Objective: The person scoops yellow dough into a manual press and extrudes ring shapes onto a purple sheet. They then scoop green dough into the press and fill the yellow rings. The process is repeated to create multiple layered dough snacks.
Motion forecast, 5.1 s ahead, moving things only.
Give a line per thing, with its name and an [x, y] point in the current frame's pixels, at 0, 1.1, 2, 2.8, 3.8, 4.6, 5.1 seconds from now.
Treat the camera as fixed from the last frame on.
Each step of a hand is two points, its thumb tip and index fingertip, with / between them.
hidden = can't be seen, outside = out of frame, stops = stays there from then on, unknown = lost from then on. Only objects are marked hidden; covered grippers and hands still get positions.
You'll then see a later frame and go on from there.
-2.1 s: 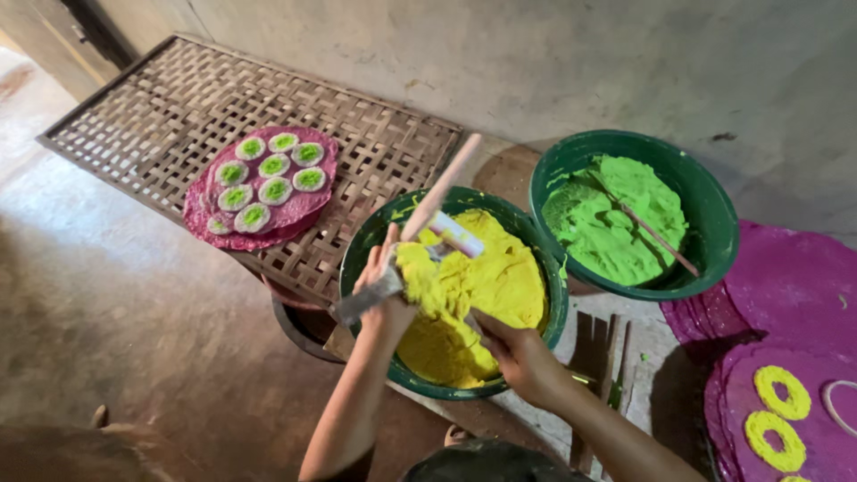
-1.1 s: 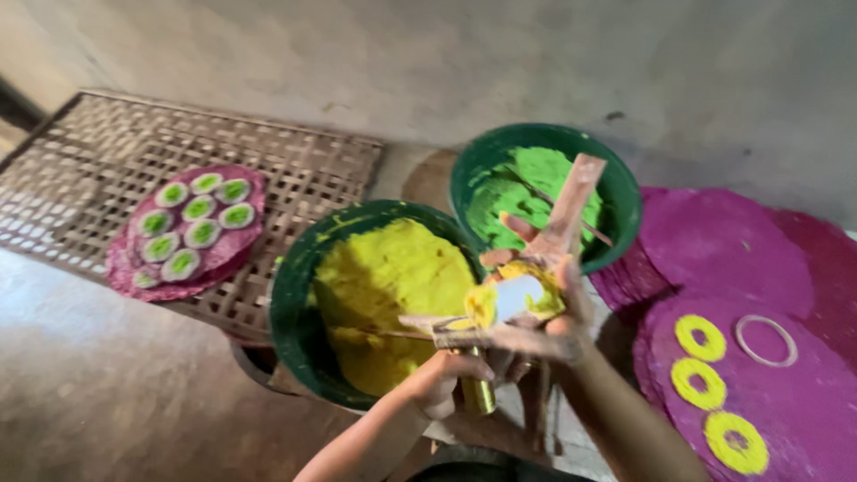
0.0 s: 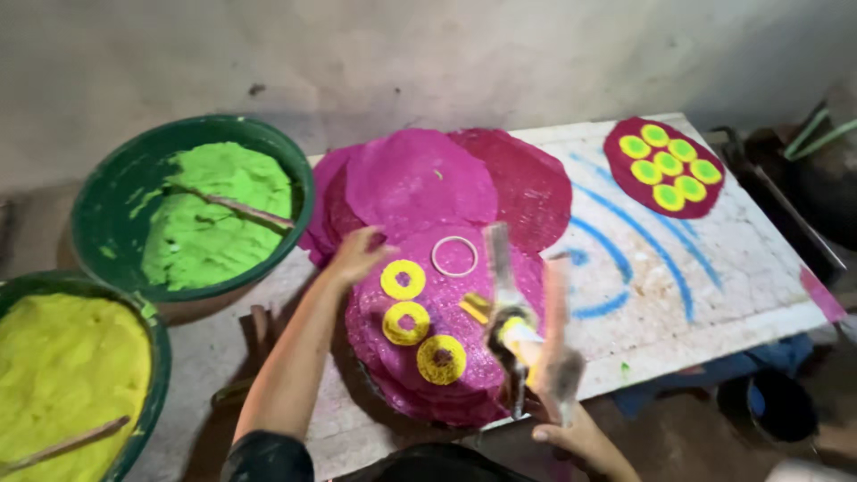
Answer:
wooden dough press with brass barrel (yellow dough): [529, 345] [571, 335] [450, 330] [416, 277] [455, 291] [563, 291] [450, 265]
thin white ring mold: [454, 256] [454, 256] hidden hidden hidden [419, 256] [402, 238]
purple sheet stack with yellow dough rings: [445, 321] [472, 302] stops
left hand: [393, 246]/[404, 230] [409, 338]/[406, 308] [337, 274]/[372, 227] [327, 226]/[341, 225] [372, 229]/[396, 225] [427, 283]/[416, 223] [351, 198]/[401, 177]
right hand: [540, 437]/[528, 387] [538, 406]/[548, 352] [533, 360]/[514, 376] [456, 279]/[467, 319] [502, 306]/[511, 340] [612, 328]/[550, 330] [498, 278]/[482, 307]

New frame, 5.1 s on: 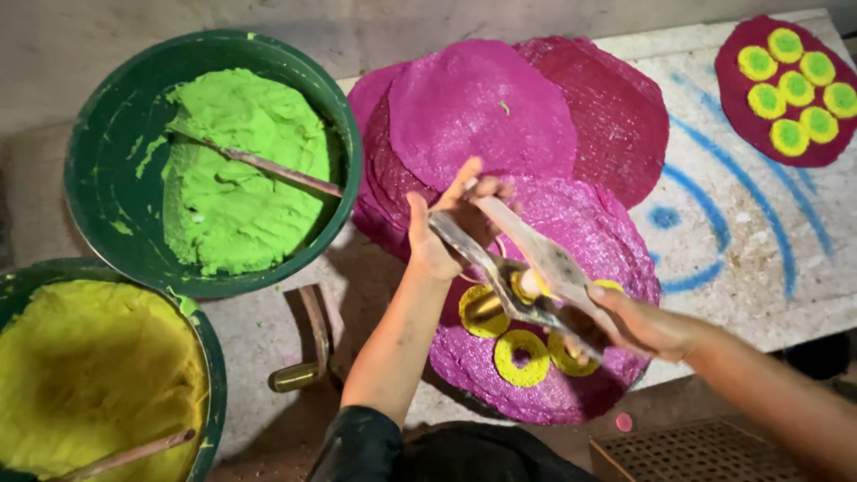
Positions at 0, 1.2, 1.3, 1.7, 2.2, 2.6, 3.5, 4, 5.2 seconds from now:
wooden dough press with brass barrel (yellow dough): [536, 281] [492, 240] [510, 242] [646, 238] [715, 326] [706, 353] [587, 305] [566, 296] [715, 355]
thin white ring mold: [487, 254] [487, 254] [487, 254] [485, 257] [554, 289] [566, 320] [554, 327] stops
left hand: [410, 197]/[480, 163] [392, 169]/[408, 175] [411, 177]/[430, 179] [503, 271]/[470, 222] [548, 312]/[535, 237] [572, 325]/[552, 254] [478, 230]/[500, 252] [466, 212]/[487, 238] [535, 372]/[529, 335]
right hand: [588, 288]/[558, 315] [531, 244]/[536, 283] [552, 250]/[567, 286] [707, 276]/[649, 292] [795, 391]/[690, 371] [774, 406]/[695, 418] [629, 317]/[629, 335] [609, 311]/[605, 323] [759, 411]/[685, 396]

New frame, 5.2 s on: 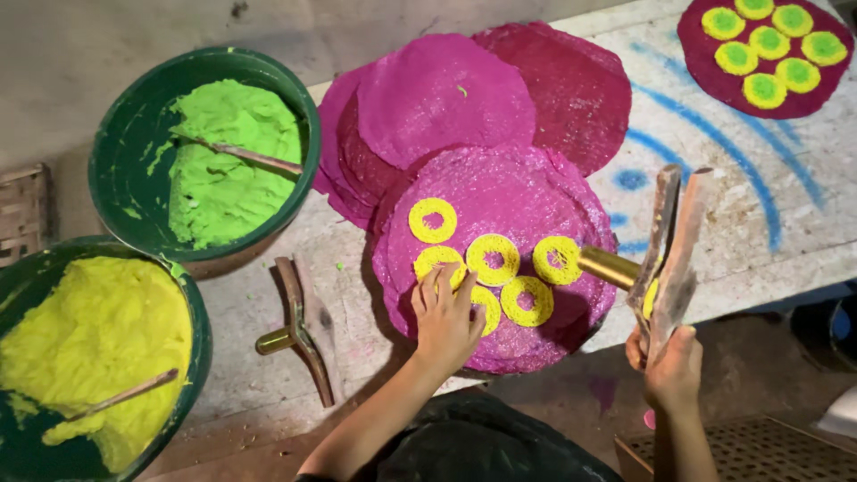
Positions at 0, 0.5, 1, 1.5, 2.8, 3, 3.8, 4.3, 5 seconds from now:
wooden dough press with brass barrel (yellow dough): [659, 285] [663, 291] [665, 293] [673, 300] outside outside outside outside outside
wooden scooping stick with yellow dough: [123, 396] [123, 396] [123, 396] [123, 396] [123, 396] [123, 396] [123, 396] [27, 387] [21, 395]
thin white ring mold: [493, 260] [493, 260] [493, 260] [486, 266] [517, 214] stops
left hand: [481, 309]/[472, 274] [478, 311]/[472, 279] [477, 301]/[461, 264] [492, 297]/[477, 225] [438, 475]/[465, 454] outside/[325, 474] outside outside outside
right hand: [697, 331]/[638, 331] [700, 337]/[640, 338] [702, 343]/[643, 341] [707, 345]/[648, 340] outside outside outside [64, 383]/[58, 378] [30, 374]/[47, 372]

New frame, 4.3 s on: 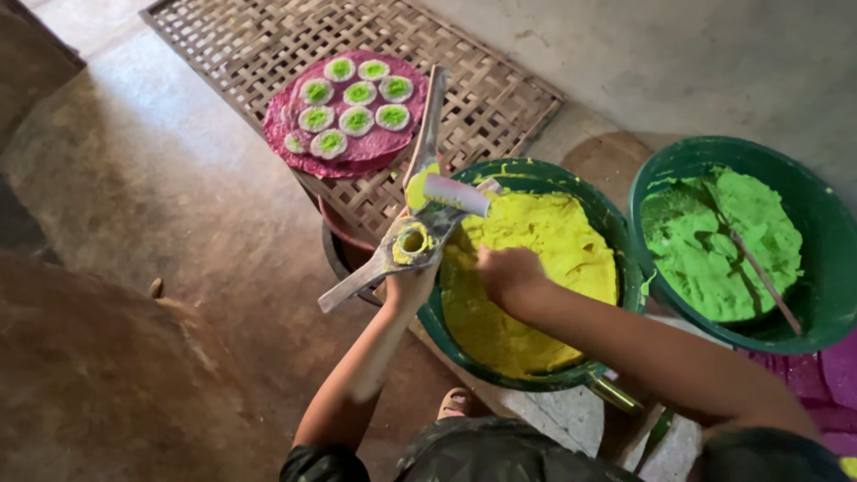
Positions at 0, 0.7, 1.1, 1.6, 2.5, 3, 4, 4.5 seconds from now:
wooden dough press with brass barrel (yellow dough): [419, 221] [470, 230] [502, 250] [483, 256] [471, 236] [463, 221] [433, 163] [592, 368]
wooden scooping stick with yellow dough: [469, 246] [573, 317] [537, 269] [537, 277] [549, 272] [558, 266] [503, 318] hidden
left hand: [440, 240]/[420, 206] [470, 255]/[461, 214] [506, 279]/[503, 231] [489, 289]/[493, 248] [472, 272]/[472, 205] [473, 236]/[470, 207] [447, 203]/[443, 177] [530, 382]/[546, 343]
right hand: [492, 272]/[487, 262] [624, 331]/[599, 321] [561, 285]/[536, 268] [625, 305]/[592, 280] [614, 307]/[600, 292] [614, 303]/[597, 277] [527, 348]/[513, 314] [689, 410]/[725, 318]

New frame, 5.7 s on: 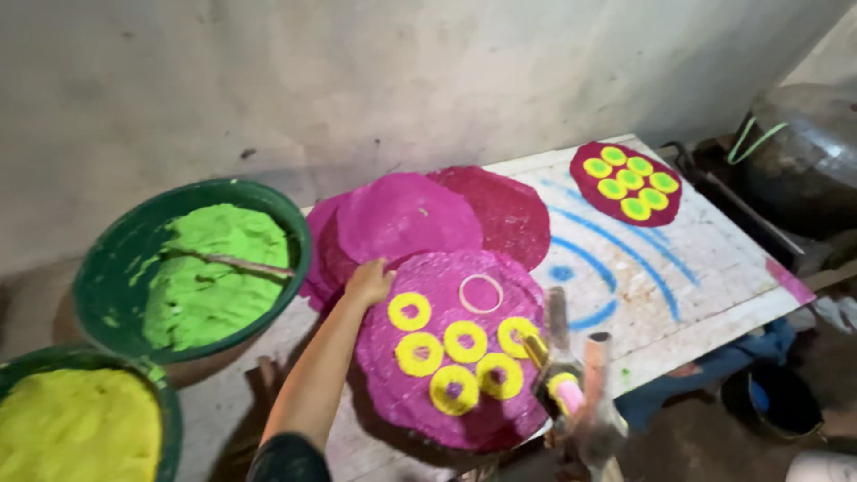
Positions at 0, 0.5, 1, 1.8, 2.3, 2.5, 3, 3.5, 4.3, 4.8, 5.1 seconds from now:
wooden dough press with brass barrel (yellow dough): [569, 392] [623, 356] [554, 340] [555, 365] [439, 372] [429, 317] [409, 285] [418, 286] [471, 290] [543, 310] [555, 326]
thin white ring mold: [481, 293] [481, 293] [481, 293] [411, 335] [399, 323] [393, 318] [377, 302] [377, 302] [377, 302] [397, 320] [407, 366]
left hand: [394, 268]/[386, 256] [355, 313]/[368, 312] [369, 387]/[335, 390] [418, 360]/[378, 305] [321, 317]/[367, 282] [326, 294]/[343, 264] [317, 266]/[332, 256] [340, 263]/[348, 263] [357, 259]/[385, 250] [419, 350]/[383, 294] [427, 398]/[394, 340]
right hand: [523, 380]/[555, 339] [603, 412]/[605, 374] [553, 413]/[552, 396] [547, 441]/[554, 414] [510, 386]/[488, 414] [497, 323]/[488, 347] [442, 281]/[458, 310] [442, 285]/[476, 315] [505, 295]/[510, 330] [587, 340]/[534, 354] [598, 360]/[541, 366]

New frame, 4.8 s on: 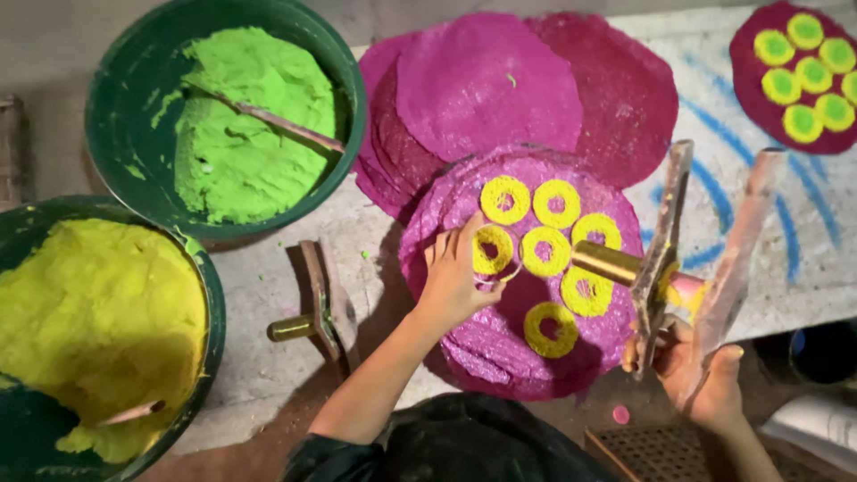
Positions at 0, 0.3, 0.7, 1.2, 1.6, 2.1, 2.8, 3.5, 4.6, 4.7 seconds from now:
wooden dough press with brass barrel (yellow dough): [679, 288] [689, 313] [555, 328] [504, 317] [514, 299] [515, 318] [664, 313] [482, 96] [404, 102] [404, 102]
wooden dough press with brass barrel (green dough): [328, 316] [328, 316] [328, 316] [328, 316] [328, 316] [328, 316] [328, 316] [316, 312] [516, 274] [513, 272]
thin white ring mold: [493, 257] [491, 311] [489, 318] [489, 318] [489, 318] [489, 318] [488, 310] [385, 313] stops
left hand: [501, 287]/[476, 214] [498, 340]/[479, 274] [422, 243]/[488, 208] [381, 229]/[409, 238] [406, 223]/[424, 233] [411, 245]/[432, 249] [502, 341]/[472, 281] [334, 320]/[267, 299] [421, 188]/[438, 207] [425, 195]/[437, 217]
right hand: [745, 356]/[636, 326] [750, 384]/[639, 340] [622, 342]/[580, 367] [553, 311]/[564, 350] [557, 304]/[565, 304] [564, 317]/[579, 347] [713, 365]/[632, 351] [486, 149]/[508, 150] [554, 300]/[568, 344] [548, 302]/[560, 327]

